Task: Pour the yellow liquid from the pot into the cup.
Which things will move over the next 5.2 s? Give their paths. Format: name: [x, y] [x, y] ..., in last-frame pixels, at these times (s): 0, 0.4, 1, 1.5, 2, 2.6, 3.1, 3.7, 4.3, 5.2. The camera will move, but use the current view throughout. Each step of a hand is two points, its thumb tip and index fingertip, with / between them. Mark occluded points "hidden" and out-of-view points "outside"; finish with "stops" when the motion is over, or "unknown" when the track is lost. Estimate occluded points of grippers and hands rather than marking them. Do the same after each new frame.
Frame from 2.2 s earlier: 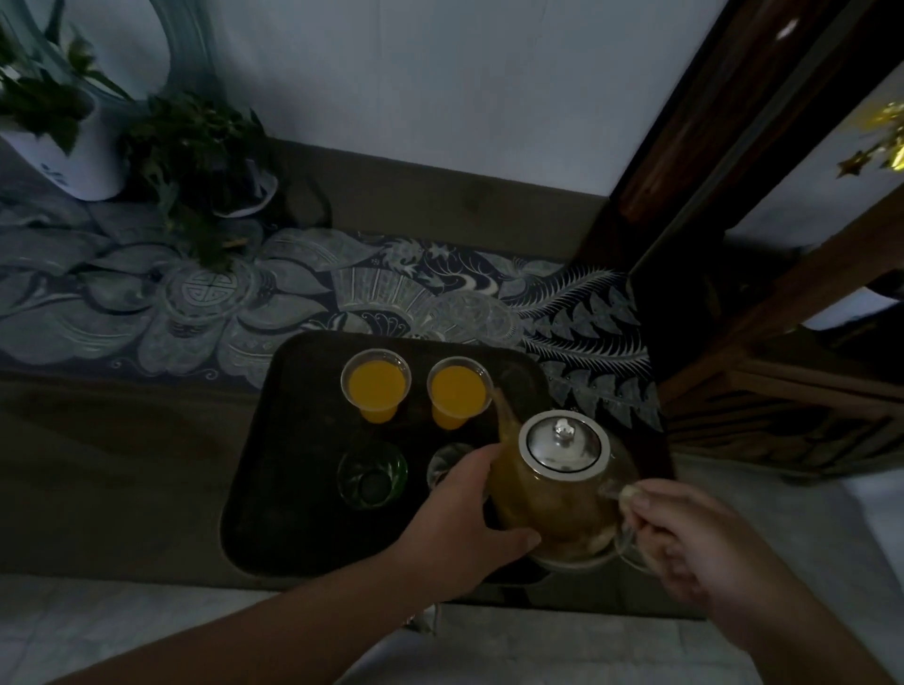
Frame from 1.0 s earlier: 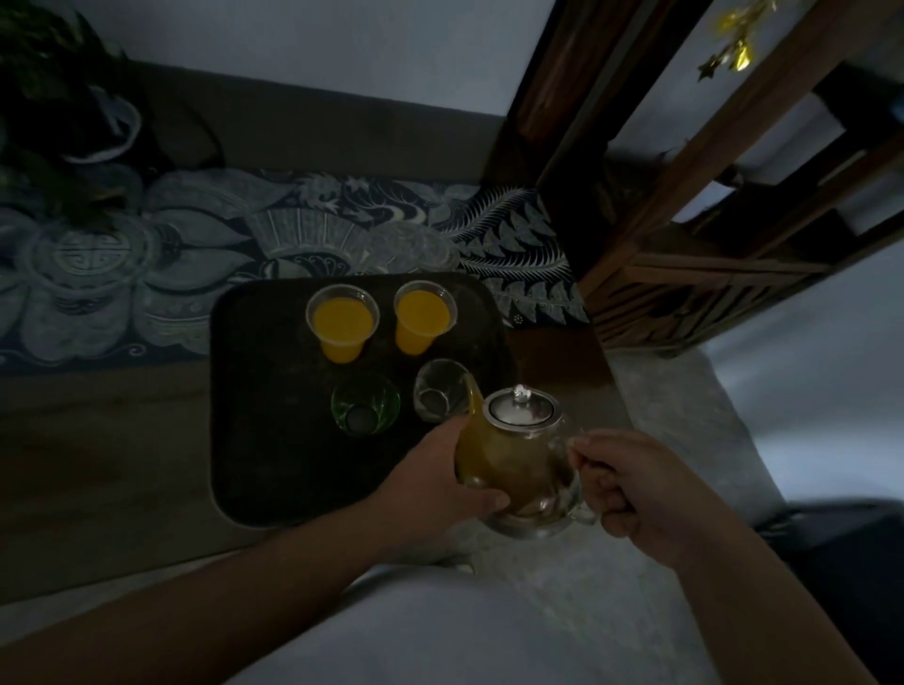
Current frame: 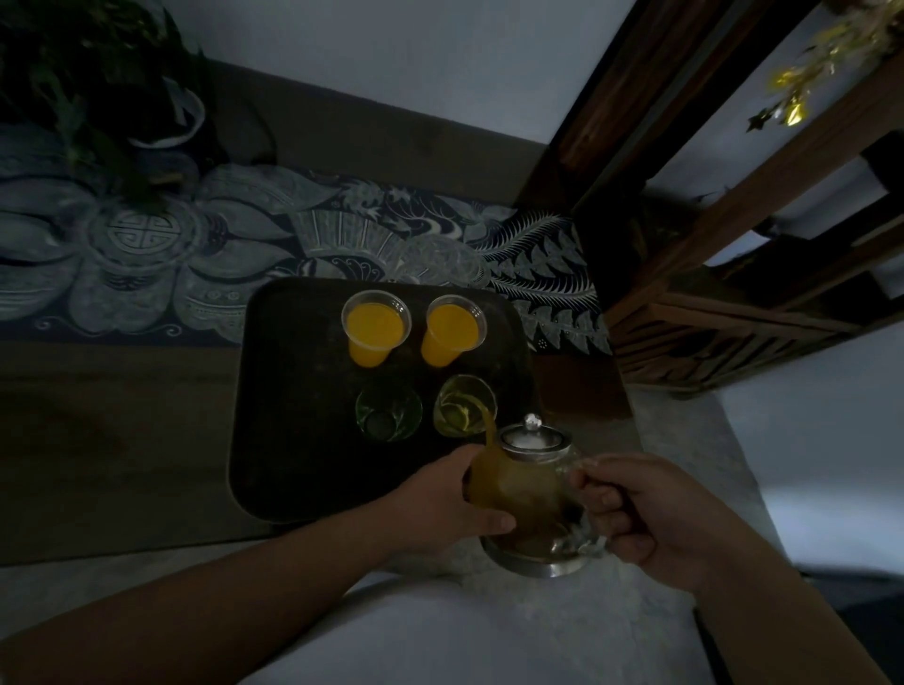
glass teapot with metal lid: [533, 497] [530, 492] [530, 491] [534, 490] [536, 494] [534, 492] [532, 495] [519, 504] [509, 504] [464, 480]
left hand: [513, 516]/[505, 449] [507, 510]/[502, 451] [506, 506]/[502, 449] [509, 505]/[504, 451] [508, 509]/[506, 459] [507, 507]/[504, 456] [505, 513]/[503, 461] [496, 523]/[493, 459] [491, 531]/[493, 450] [466, 534]/[437, 436]
right hand: [578, 467]/[571, 482] [571, 461]/[561, 474] [570, 461]/[549, 468] [573, 455]/[549, 462] [573, 456]/[552, 469] [569, 454]/[549, 469] [566, 457]/[545, 472] [559, 476]/[540, 489] [557, 498]/[552, 517] [526, 462]/[532, 487]

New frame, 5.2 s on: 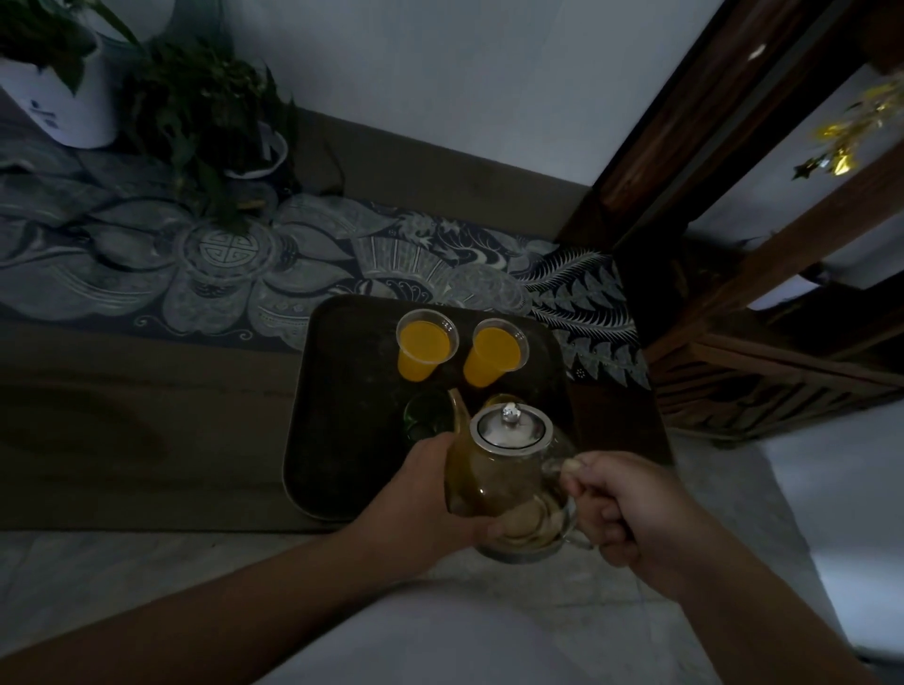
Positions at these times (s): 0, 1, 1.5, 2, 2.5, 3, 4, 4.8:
left hand: [510, 534]/[486, 440] [485, 510]/[463, 445] [485, 513]/[462, 450] [486, 507]/[459, 449] [485, 503]/[460, 449] [487, 498]/[461, 445] [492, 500]/[464, 449] [485, 497]/[461, 448]
right hand: [569, 472]/[576, 493] [537, 444]/[538, 459] [532, 443]/[535, 457] [527, 433]/[528, 446] [525, 425]/[528, 440] [523, 414]/[525, 429] [523, 411]/[528, 427] [516, 408]/[519, 424]

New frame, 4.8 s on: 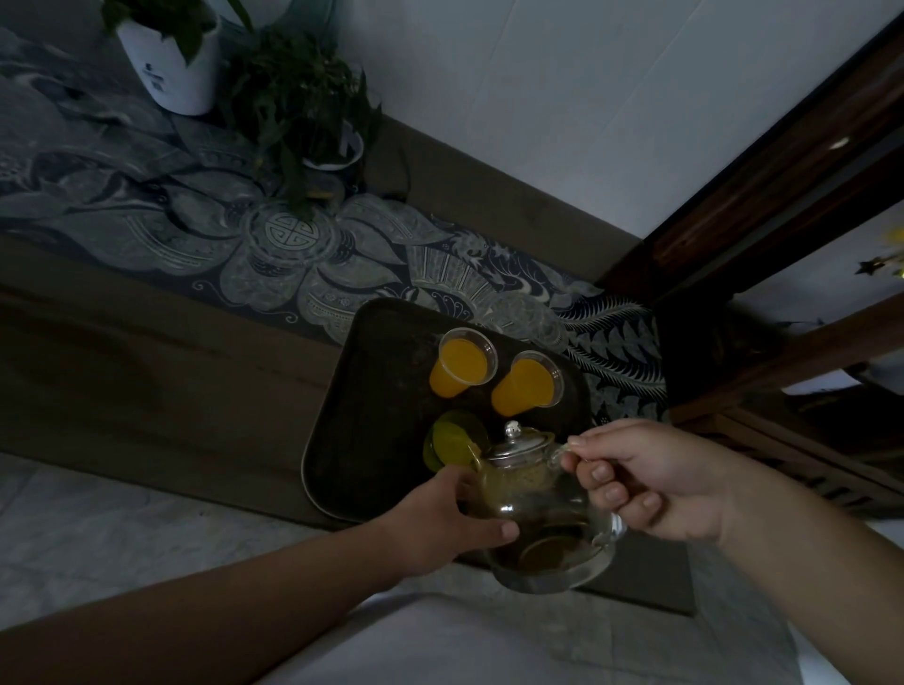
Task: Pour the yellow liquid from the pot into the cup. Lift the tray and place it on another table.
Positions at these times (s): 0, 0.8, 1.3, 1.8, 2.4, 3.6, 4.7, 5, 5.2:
glass teapot with metal lid: [541, 511] [539, 505] [542, 496] [538, 488] [538, 490] [530, 557] [253, 345] [249, 336] [252, 336]
left hand: [515, 533]/[489, 476] [512, 520]/[492, 473] [511, 510]/[495, 472] [511, 521]/[489, 469] [509, 523]/[488, 468] [526, 599]/[499, 506] [236, 386]/[239, 289] [234, 366]/[251, 281] [233, 367]/[255, 282]
right hand: [563, 451]/[564, 467] [566, 444]/[551, 459] [568, 425]/[544, 448] [564, 416]/[537, 439] [558, 416]/[537, 440] [594, 552]/[599, 593] [256, 380]/[240, 403] [243, 378]/[227, 394] [243, 379]/[225, 393]

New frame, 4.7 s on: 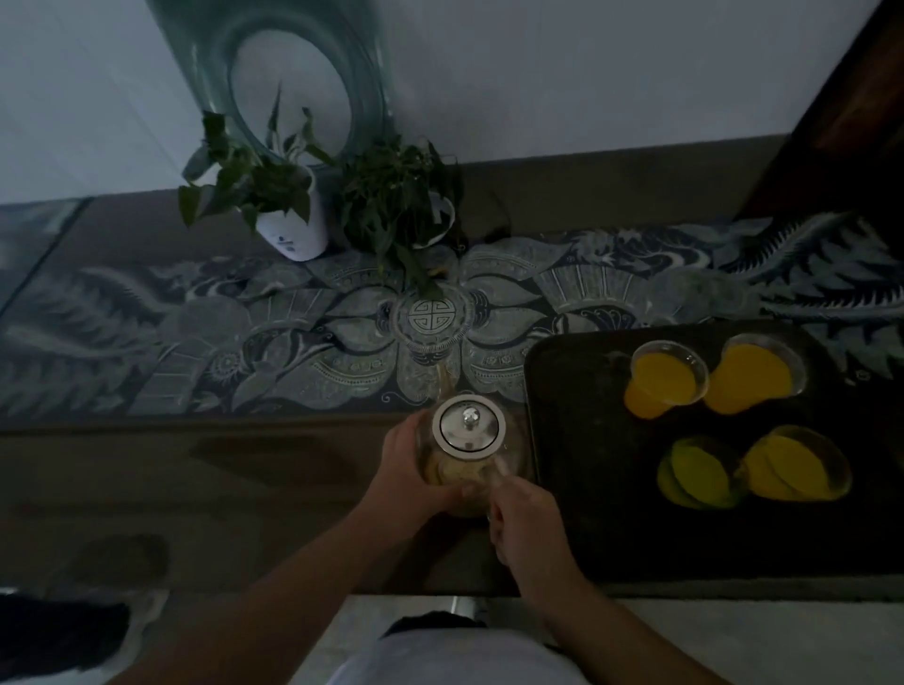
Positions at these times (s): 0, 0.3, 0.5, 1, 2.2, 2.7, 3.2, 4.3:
black rectangular tray: [713, 445] [713, 445] [713, 445] [713, 445] [709, 450] [701, 450] [698, 451] [826, 511]
left hand: [482, 499]/[441, 405] [466, 477]/[447, 393] [465, 477]/[448, 392] [454, 485]/[434, 402] [579, 473]/[528, 450] [551, 437]/[532, 449] [543, 438]/[533, 457] [662, 403]/[630, 415]
right hand: [490, 483]/[496, 516] [473, 481]/[474, 506] [471, 480]/[468, 503] [460, 484]/[454, 517] [867, 435]/[884, 436] [843, 424]/[877, 434] [841, 417]/[870, 436] outside

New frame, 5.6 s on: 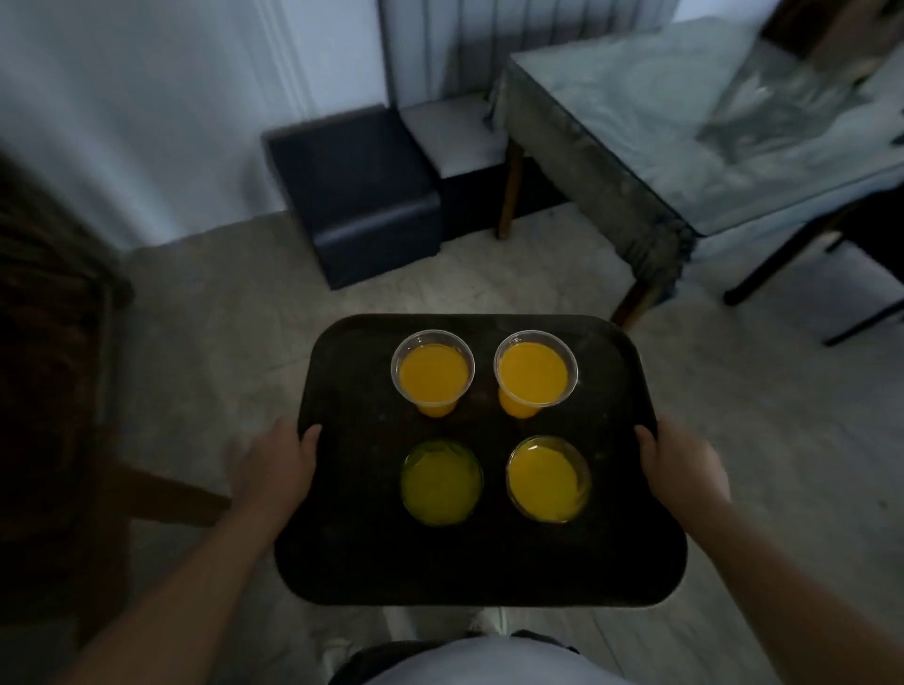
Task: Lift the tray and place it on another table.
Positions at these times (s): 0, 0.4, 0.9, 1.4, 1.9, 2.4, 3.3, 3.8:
black rectangular tray: [480, 458] [643, 433] [762, 384] [853, 320] [892, 249] [857, 177] [787, 135] [780, 136]
left hand: [314, 424]/[296, 441] [503, 347]/[489, 365] [660, 276]/[639, 284] [750, 230]/[731, 232] [791, 184]/[775, 191] [764, 136]/[744, 147] [719, 137]/[712, 152] [710, 145]/[704, 157]
right hand: [639, 424]/[646, 447] [821, 471]/[822, 497] outside outside outside outside [838, 113]/[847, 122] [827, 112]/[840, 115]

